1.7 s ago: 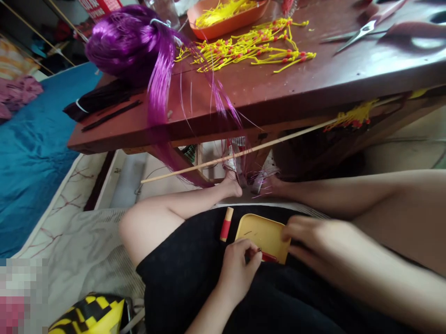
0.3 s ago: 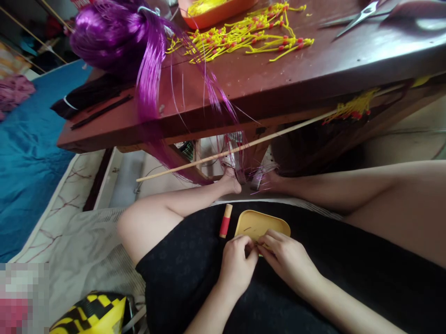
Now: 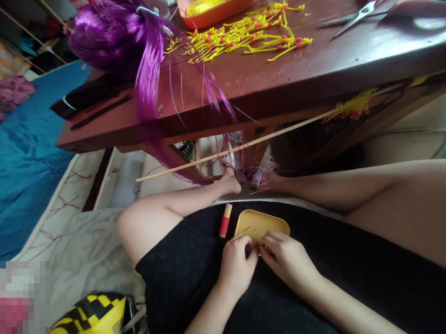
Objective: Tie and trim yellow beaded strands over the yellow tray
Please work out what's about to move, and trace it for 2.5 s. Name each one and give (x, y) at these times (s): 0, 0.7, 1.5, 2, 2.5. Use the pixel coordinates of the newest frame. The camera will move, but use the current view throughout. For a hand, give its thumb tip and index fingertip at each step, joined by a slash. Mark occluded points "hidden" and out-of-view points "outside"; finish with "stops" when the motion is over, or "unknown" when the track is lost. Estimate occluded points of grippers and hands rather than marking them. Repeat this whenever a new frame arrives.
left hand: (252, 249)/(258, 257) (252, 247)/(257, 254) (259, 243)/(259, 248) (253, 237)/(253, 242) (252, 243)/(256, 253)
right hand: (264, 245)/(261, 254) (264, 241)/(261, 245) (260, 240)/(262, 246) (257, 243)/(263, 257) (254, 245)/(262, 263)

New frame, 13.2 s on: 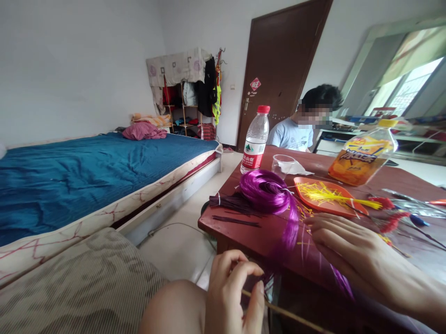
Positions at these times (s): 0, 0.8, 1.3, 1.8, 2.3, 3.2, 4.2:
yellow strand with red beads: hidden (318, 191) (318, 193) (314, 193) (308, 199) (315, 198) (305, 213)
left hand: (254, 283)/(262, 279) (283, 224)/(284, 218) (288, 220)/(283, 215) (286, 219)/(283, 217) (282, 220)/(283, 218) (280, 222)/(283, 220) (292, 247)/(301, 247)
right hand: (324, 241)/(319, 255) (327, 192)/(324, 205) (323, 194)/(327, 207) (323, 195)/(323, 207) (316, 199)/(317, 212) (327, 200)/(321, 210) (317, 215)/(312, 228)

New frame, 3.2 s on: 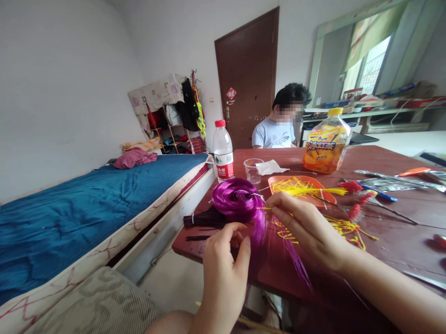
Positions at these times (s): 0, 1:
yellow strand with red beads: (265, 209) (257, 226)
left hand: (244, 238)/(249, 234) (259, 262)/(268, 260)
right hand: (274, 209)/(273, 220) (266, 227)/(266, 240)

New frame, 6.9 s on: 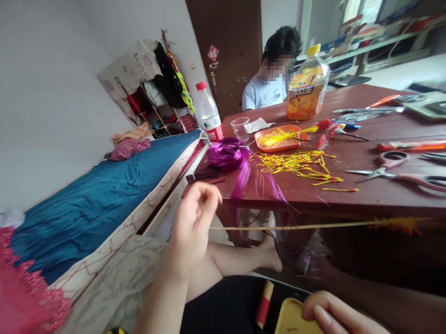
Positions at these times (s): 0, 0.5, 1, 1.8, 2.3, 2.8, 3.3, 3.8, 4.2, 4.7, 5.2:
yellow strand with red beads: hidden hidden outside (302, 327) (305, 321) outside outside stops
left hand: (221, 197)/(224, 204) (288, 311)/(280, 306) (292, 320)/(283, 312) (216, 187)/(213, 177) (307, 321)/(311, 325) (297, 324)/outside (290, 316)/outside (289, 315)/outside (292, 315)/outside stops

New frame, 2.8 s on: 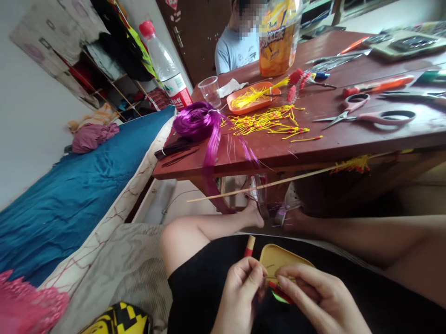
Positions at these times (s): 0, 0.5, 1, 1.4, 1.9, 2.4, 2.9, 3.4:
right hand: (280, 282)/(274, 287) (275, 283)/(271, 288) (273, 285)/(271, 291) (274, 285)/(270, 292) (271, 284)/(266, 294) stops

